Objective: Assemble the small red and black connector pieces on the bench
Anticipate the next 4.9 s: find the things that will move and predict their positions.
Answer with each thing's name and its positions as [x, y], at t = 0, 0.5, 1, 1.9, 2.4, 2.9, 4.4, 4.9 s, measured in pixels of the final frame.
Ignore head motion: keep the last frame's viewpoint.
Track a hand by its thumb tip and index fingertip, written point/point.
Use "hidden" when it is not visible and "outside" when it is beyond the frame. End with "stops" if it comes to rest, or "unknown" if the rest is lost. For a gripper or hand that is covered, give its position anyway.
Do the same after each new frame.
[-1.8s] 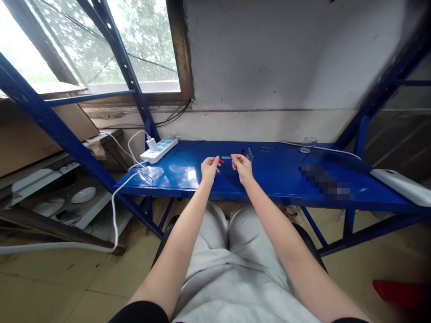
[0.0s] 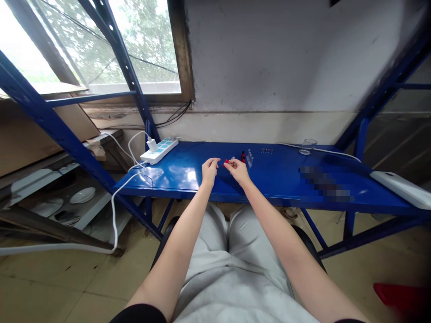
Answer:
red connector piece: [227, 161] [246, 166] [245, 164] [244, 165] [245, 165] [245, 165] [217, 159] [219, 160]
clear plastic cap: hidden hidden hidden [249, 167] [250, 167] [250, 166] [224, 160] [225, 163]
left hand: [217, 160]/[221, 160] [218, 162]/[221, 162] [219, 162]/[222, 163] [222, 164]/[226, 165] [243, 173]/[246, 160] [242, 168]/[246, 163] [213, 161]/[213, 161] [214, 161]/[215, 161]
right hand: [224, 164]/[226, 165] [242, 167]/[244, 168] [244, 167]/[245, 168] [248, 169]/[252, 170] [249, 169]/[252, 170] [249, 169]/[252, 170] [225, 165]/[227, 166] [225, 167]/[227, 168]

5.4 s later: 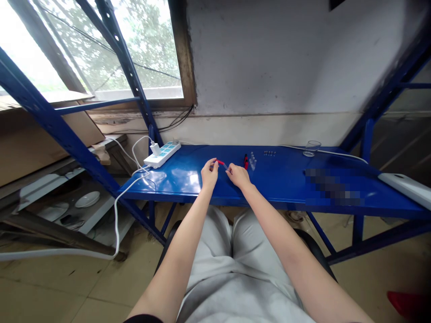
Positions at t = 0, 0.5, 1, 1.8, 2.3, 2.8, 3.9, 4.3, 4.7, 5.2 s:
red connector piece: [222, 163] [226, 166] [227, 165] [220, 166] [217, 166] [206, 161] stops
clear plastic cap: [226, 168] hidden hidden hidden hidden [206, 165] stops
left hand: [217, 163]/[217, 159] [225, 167]/[227, 160] [223, 166]/[224, 160] [225, 168]/[224, 170] [221, 169]/[221, 170] [208, 166]/[206, 167] [206, 167]/[204, 166] [201, 166]/[200, 166] [222, 164]/[222, 167] [245, 170]/[248, 159]
right hand: [228, 171]/[229, 171] [228, 170]/[230, 171] [227, 170]/[229, 171] [226, 171]/[225, 170] [226, 172]/[223, 169] [228, 170]/[225, 168] [228, 170]/[225, 168] [229, 165]/[226, 164] [259, 160]/[259, 157] [263, 168]/[262, 164]

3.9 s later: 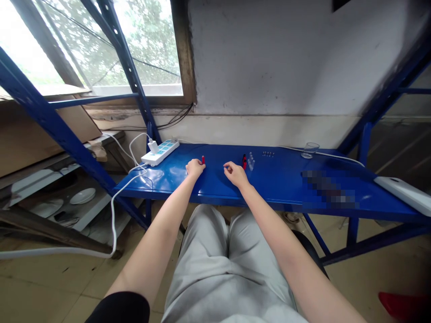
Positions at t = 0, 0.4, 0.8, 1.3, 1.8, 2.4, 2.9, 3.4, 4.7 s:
left hand: [204, 166]/[202, 165] [199, 165]/[198, 165] [220, 164]/[220, 166] [243, 170]/[247, 159] [241, 169]/[242, 168] [235, 166]/[234, 166] [235, 166]/[235, 166] [236, 166]/[236, 166] [238, 167]/[240, 159]
right hand: [226, 170]/[223, 168] [227, 165]/[224, 164] [258, 160]/[258, 157] [261, 168]/[261, 164] [254, 170]/[256, 169] [251, 169]/[254, 170] [251, 169]/[253, 169] [251, 169]/[252, 170] [247, 172]/[247, 174]

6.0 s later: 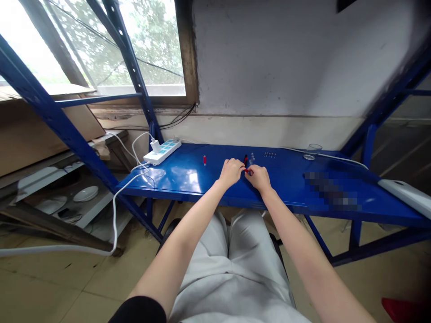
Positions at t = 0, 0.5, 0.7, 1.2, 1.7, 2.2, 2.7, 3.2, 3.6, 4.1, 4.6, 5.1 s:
red connector piece: [246, 170] [228, 159] [219, 157] [212, 158] stops
black connector piece: hidden hidden hidden hidden hidden hidden hidden hidden hidden [244, 161] [237, 165] [236, 166]
clear plastic cap: hidden [229, 162] [219, 162] [212, 163] stops
left hand: [244, 167]/[244, 168] [227, 155]/[229, 158] [217, 155]/[220, 156] [210, 157]/[214, 157] [209, 158]/[212, 158] [209, 158]/[212, 158] [210, 158]/[212, 157] [232, 156]/[235, 152] [242, 168]/[247, 155] [243, 165]/[243, 164] [235, 165]/[234, 164] [234, 167]/[233, 165]
right hand: [247, 172]/[248, 175] [244, 170]/[245, 174] [244, 170]/[245, 175] [244, 170]/[245, 176] [244, 171]/[246, 176] [244, 170]/[245, 176] [244, 171]/[246, 176] [251, 166]/[252, 172] [254, 167]/[253, 171] [254, 170]/[253, 171] [247, 170]/[247, 169] [246, 170]/[247, 167]

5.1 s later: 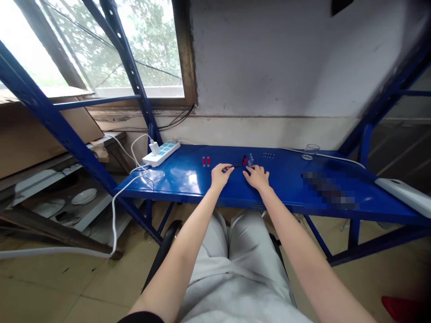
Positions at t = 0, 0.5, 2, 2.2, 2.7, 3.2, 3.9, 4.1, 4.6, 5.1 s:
black connector piece: [235, 167] [235, 167] [237, 168] [237, 168] [238, 169] [238, 170] [237, 169] [237, 167] [218, 158] [213, 161]
clear plastic cap: [250, 164] [244, 161] [243, 167] [242, 167] [242, 169] [241, 170] [229, 166] [226, 165] [218, 162] [213, 165]
left hand: [233, 168]/[232, 166] [232, 168]/[231, 166] [233, 170]/[234, 167] [233, 170]/[234, 166] [236, 171]/[235, 169] [235, 171]/[235, 169] [234, 168]/[234, 167] [234, 167]/[235, 165] [218, 156]/[219, 155] [212, 158]/[214, 159]

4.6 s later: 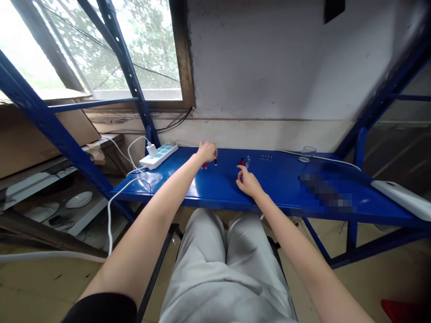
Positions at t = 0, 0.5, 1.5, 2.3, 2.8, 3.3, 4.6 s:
left hand: [215, 158]/[216, 157] [209, 160]/[212, 161] [210, 160]/[212, 161] [212, 160]/[213, 160] [213, 160]/[212, 160] [224, 156]/[225, 152] [237, 166]/[238, 167]
right hand: [239, 179]/[236, 166] [239, 178]/[236, 167] [240, 178]/[236, 168] [240, 178]/[235, 175] [241, 178]/[235, 175] [244, 175]/[239, 173] [250, 173]/[247, 170]

